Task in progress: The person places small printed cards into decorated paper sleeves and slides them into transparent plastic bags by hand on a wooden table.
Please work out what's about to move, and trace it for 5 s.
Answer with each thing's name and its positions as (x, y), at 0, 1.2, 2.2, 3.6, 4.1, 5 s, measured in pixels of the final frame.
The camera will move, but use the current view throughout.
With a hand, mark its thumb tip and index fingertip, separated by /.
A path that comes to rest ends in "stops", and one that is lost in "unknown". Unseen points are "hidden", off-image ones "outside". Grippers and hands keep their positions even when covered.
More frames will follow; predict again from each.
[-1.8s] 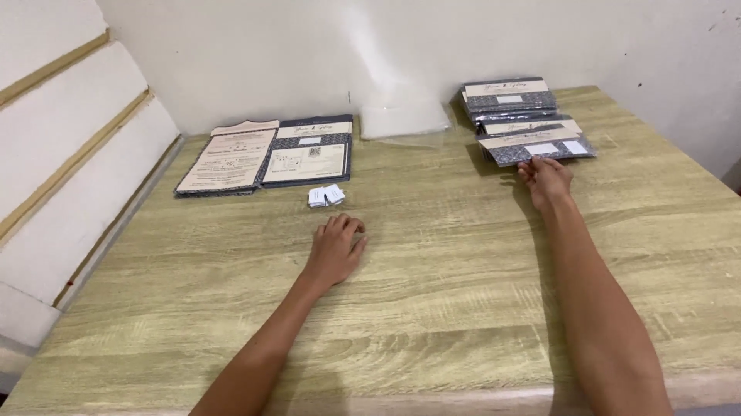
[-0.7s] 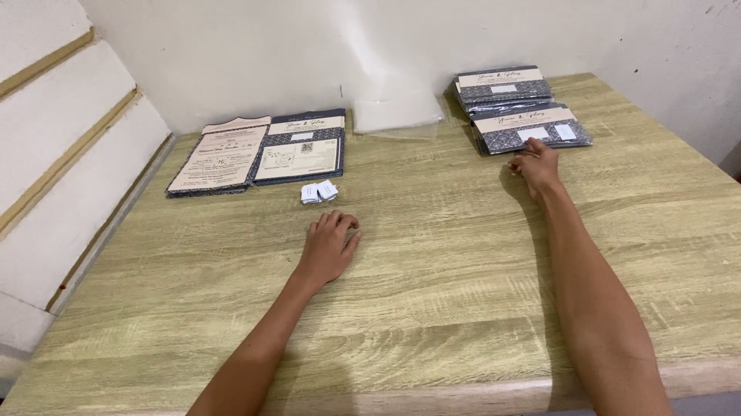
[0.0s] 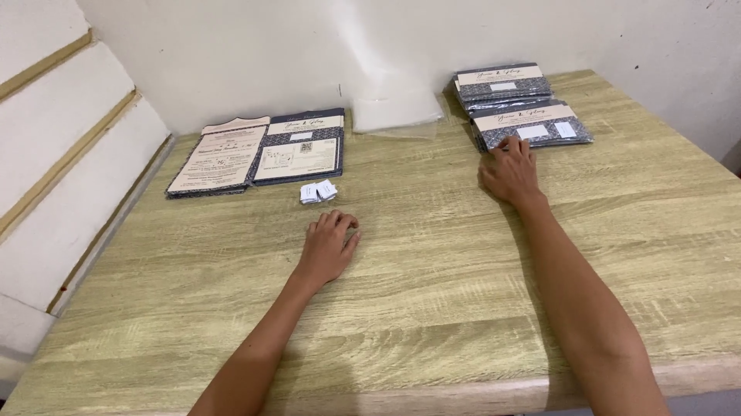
foldable navy and cream invitation card: (301, 144) (301, 144) (301, 144) (301, 144) (301, 142) (298, 120)
left hand: (358, 233)/(356, 229) (358, 233)/(356, 229) (301, 195)/(306, 200) (285, 191)/(287, 161) (282, 185)/(288, 170) (260, 148)/(261, 141)
right hand: (479, 169)/(490, 157) (485, 158)/(504, 140) (506, 138)/(513, 166) (492, 170)/(502, 178) stops

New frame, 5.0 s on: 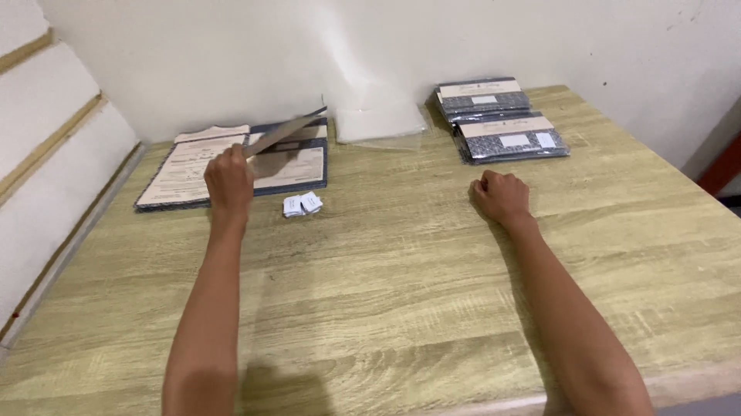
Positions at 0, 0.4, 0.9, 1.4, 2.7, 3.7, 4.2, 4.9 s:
foldable navy and cream invitation card: (281, 132) (295, 85) (416, 200) (440, 261) (419, 272) (419, 272) (419, 266) (425, 268)
left hand: (240, 159)/(241, 152) (249, 142)/(238, 130) (367, 257)/(348, 270) (360, 264)/(367, 258) (460, 254)/(451, 258) (355, 255)/(351, 259) (356, 273)/(353, 255) (354, 275)/(370, 264)
right hand: (476, 183)/(486, 191) (463, 138)/(469, 138) (443, 206)/(449, 206) (459, 224)/(470, 227) (426, 176)/(435, 182) (473, 212)/(469, 208) (453, 235)/(446, 229) (487, 271)/(456, 240)

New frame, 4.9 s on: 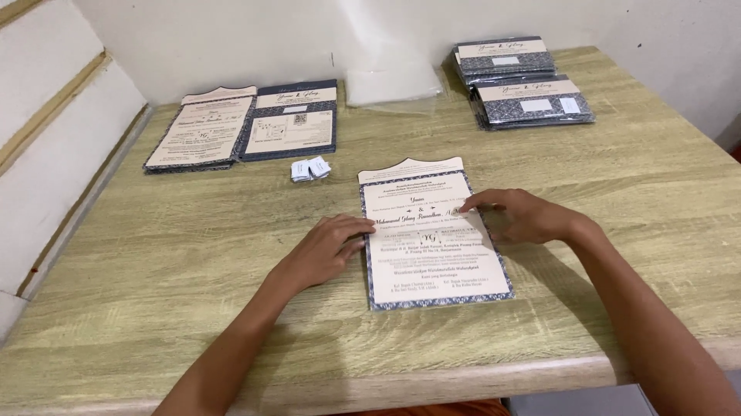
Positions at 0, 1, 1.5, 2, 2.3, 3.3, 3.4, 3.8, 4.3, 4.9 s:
foldable navy and cream invitation card: (432, 236) (413, 210) (410, 207) (408, 210) (412, 219) (404, 225) stops
left hand: (359, 241)/(376, 231) (370, 241)/(384, 226) (372, 242)/(380, 229) (368, 241)/(377, 232) (372, 248)/(376, 241) (382, 258)/(383, 227) (383, 260)/(382, 230) (383, 260)/(384, 227) (383, 260)/(386, 227) (386, 268)/(383, 229)
right hand: (495, 241)/(465, 209) (432, 241)/(435, 177) (402, 260)/(400, 240) (447, 224)/(462, 227) (417, 247)/(444, 240) (422, 247)/(424, 217) (401, 255)/(404, 212) (402, 258)/(414, 201) (466, 258)/(470, 177) (400, 258)/(404, 211)

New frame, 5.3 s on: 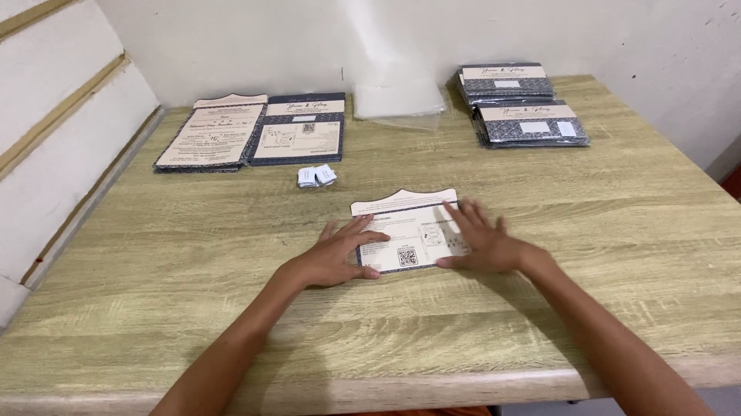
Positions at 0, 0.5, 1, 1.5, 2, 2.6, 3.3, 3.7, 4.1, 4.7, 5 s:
foldable navy and cream invitation card: (412, 233) (412, 234) (412, 234) (413, 240) (414, 241) (418, 253) (417, 252) (416, 242) (410, 243) (411, 237) (414, 237)
left hand: (387, 276)/(387, 239) (386, 278)/(387, 241) (383, 280)/(389, 243) (354, 229)/(345, 214) (355, 215)/(345, 206) (368, 239)/(377, 234) (369, 241)/(374, 237) (378, 240)/(377, 218) stops
right hand: (433, 266)/(442, 202) (438, 233)/(431, 196) (457, 269)/(462, 202) (472, 198)/(486, 200) (438, 235)/(447, 198) (435, 241)/(435, 219) (414, 242)/(434, 216) (428, 231)/(453, 206) (410, 246)/(418, 219) (448, 147)/(452, 122) (436, 118)/(437, 114)

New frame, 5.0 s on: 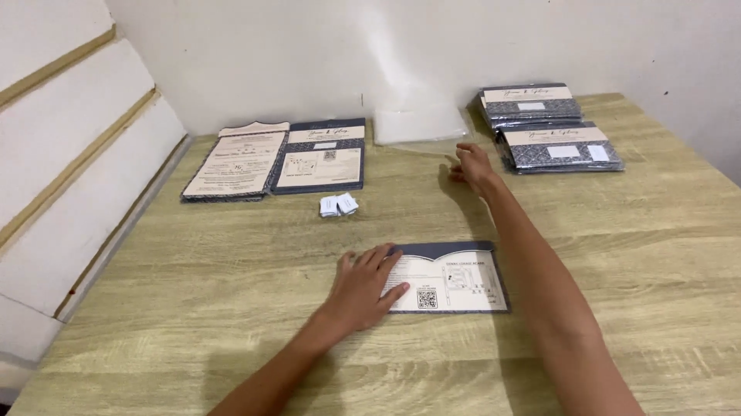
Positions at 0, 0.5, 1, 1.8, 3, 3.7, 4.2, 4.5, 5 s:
foldable navy and cream invitation card: (440, 277) (440, 286) (448, 293) stops
transparent plastic bag: (419, 138) (419, 149) (475, 208) (448, 258) (460, 264) (463, 262) (461, 256) (462, 248) (464, 247)
left hand: (406, 285)/(401, 255) (407, 294)/(402, 263) (408, 303)/(404, 272) (397, 268)/(398, 264) (420, 308)/(422, 305) (413, 289)/(412, 294) (406, 284)/(408, 290) (414, 284)/(413, 290) (404, 284)/(417, 269)
right hand: (458, 150)/(458, 145) (449, 155)/(456, 159) (520, 204)/(525, 187) (501, 243)/(497, 217) (497, 226)/(513, 215) (493, 233)/(490, 237) (501, 227)/(497, 231) (509, 220)/(505, 224) (513, 213)/(512, 211)

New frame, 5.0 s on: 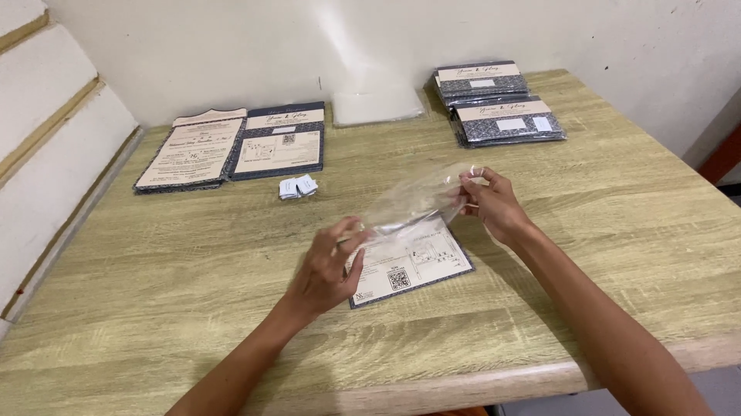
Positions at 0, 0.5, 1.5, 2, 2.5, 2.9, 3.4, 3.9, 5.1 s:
transparent plastic bag: (413, 210) (419, 220) (416, 226) (416, 215) (407, 220) (406, 223) (405, 226) (405, 226) (409, 218)
left hand: (360, 252)/(370, 235) (363, 278)/(382, 261) (371, 267)/(375, 270) (347, 249)/(368, 243) (341, 235)/(349, 222) (369, 258)/(375, 258) (376, 266)/(378, 267) (374, 269)/(376, 269) (367, 256)/(382, 257)
right hand: (465, 178)/(464, 176) (460, 180)/(458, 177) (458, 188)/(457, 187) (469, 181)/(468, 180) (455, 186)/(456, 186) (446, 189)/(447, 187) (439, 194)/(441, 188) (438, 197)/(438, 191) (457, 188)/(456, 184)

